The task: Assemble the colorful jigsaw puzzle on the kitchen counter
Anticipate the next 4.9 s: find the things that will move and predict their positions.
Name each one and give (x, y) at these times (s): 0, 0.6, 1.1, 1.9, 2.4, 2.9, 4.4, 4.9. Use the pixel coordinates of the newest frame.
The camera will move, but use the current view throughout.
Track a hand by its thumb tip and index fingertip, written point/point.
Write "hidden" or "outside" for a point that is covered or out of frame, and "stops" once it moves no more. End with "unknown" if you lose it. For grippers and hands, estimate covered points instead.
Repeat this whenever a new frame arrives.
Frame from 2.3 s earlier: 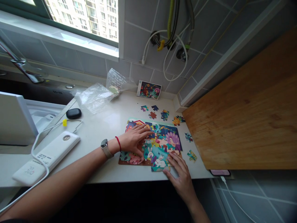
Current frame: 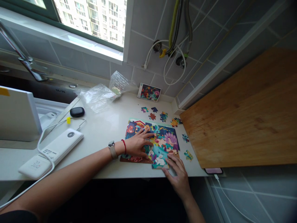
partly assembled colorful jigsaw section: (160, 151) (160, 150) (159, 150) (158, 150) (159, 149) (158, 148) (160, 144) (161, 144)
left hand: (148, 160)/(153, 147) (147, 160)/(153, 147) (148, 159)/(153, 143) (147, 159)/(151, 145) (155, 162)/(159, 148) (158, 172)/(160, 168) (157, 165)/(161, 160) (157, 164)/(162, 160)
right hand: (165, 167)/(165, 159) (164, 167)/(165, 157) (164, 167)/(163, 158) (161, 163)/(160, 143) (166, 154)/(162, 144) (165, 153)/(163, 146) (162, 139)/(163, 140) (162, 139)/(163, 140)

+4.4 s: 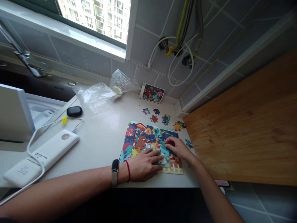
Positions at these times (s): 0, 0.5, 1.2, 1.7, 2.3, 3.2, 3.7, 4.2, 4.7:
left hand: (157, 173)/(162, 168) (157, 173)/(163, 168) (158, 177)/(164, 164) (158, 176)/(163, 167) (158, 178)/(163, 166) (158, 175)/(163, 164) (161, 170)/(166, 157) (161, 157)/(164, 155) (163, 154)/(161, 148)
right hand: (164, 145)/(165, 145) (164, 144)/(165, 145) (170, 149)/(172, 152) (165, 150)/(173, 149) (167, 150)/(173, 148) (169, 152)/(173, 148) (171, 139)/(173, 140) (165, 132)/(165, 134) (165, 132)/(166, 133)

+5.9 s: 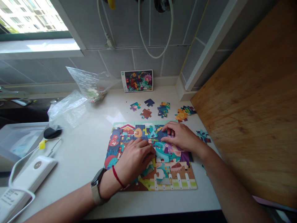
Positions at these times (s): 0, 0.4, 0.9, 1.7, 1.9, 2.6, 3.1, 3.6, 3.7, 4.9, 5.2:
partly assembled colorful jigsaw section: (161, 154) (160, 153) (160, 153) (161, 153) (161, 153) (161, 152) (161, 153) (162, 155) (162, 155) (167, 163) (170, 164)
left hand: (153, 154)/(153, 155) (153, 154)/(153, 155) (154, 153)/(152, 155) (154, 155)/(155, 153) (153, 155)/(155, 155) (152, 154)/(154, 154) (152, 156)/(153, 156) (160, 167)/(159, 161) (160, 166)/(159, 162) (166, 184)/(168, 173) (169, 183)/(172, 173)

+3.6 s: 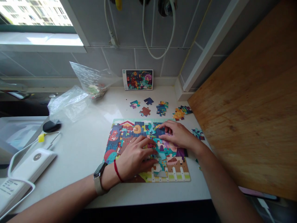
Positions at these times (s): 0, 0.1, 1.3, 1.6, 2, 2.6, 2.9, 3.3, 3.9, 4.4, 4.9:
partly assembled colorful jigsaw section: (159, 150) (159, 150) (164, 157) (166, 158) (169, 158) (167, 155) (166, 154) (160, 153) stops
left hand: (157, 160)/(156, 155) (157, 160)/(156, 156) (162, 176)/(165, 166) (165, 175)/(168, 166) (169, 175)/(171, 166) (167, 169)/(168, 162) (163, 167)/(165, 161) (146, 145)/(150, 141) (130, 185)/(145, 177) (133, 194)/(140, 187) (142, 190)/(149, 189)
right hand: (161, 136)/(158, 129) (160, 136)/(158, 129) (161, 137)/(158, 129) (160, 137)/(158, 129) (160, 136)/(158, 129) (160, 134)/(158, 129) (160, 134)/(158, 129) (160, 132)/(159, 129) (160, 131)/(159, 128) stops

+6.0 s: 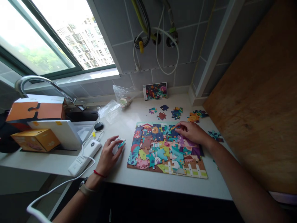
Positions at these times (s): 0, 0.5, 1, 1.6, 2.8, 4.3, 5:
left hand: (123, 145)/(123, 142) (156, 167)/(157, 156) (151, 168)/(151, 154) (150, 167)/(151, 155) (152, 162)/(150, 149) (156, 165)/(158, 158) (149, 155)/(150, 142)
right hand: (175, 130)/(175, 129) (175, 129)/(175, 128) (163, 162)/(160, 147) (165, 166)/(165, 156) (169, 158)/(170, 153) (178, 122)/(178, 126) (164, 140)/(160, 133)

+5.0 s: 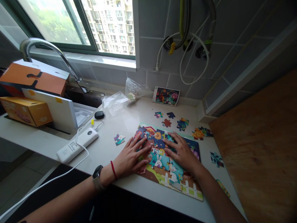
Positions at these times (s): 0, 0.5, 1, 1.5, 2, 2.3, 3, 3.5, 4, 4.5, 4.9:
left hand: (147, 160)/(151, 147) (148, 158)/(152, 144) (148, 156)/(153, 143) (148, 155)/(152, 142) (149, 158)/(153, 142) (148, 157)/(153, 143) (116, 129)/(129, 131) (132, 152)/(141, 146) (130, 155)/(138, 148) (129, 159)/(137, 150) (128, 160)/(136, 152)

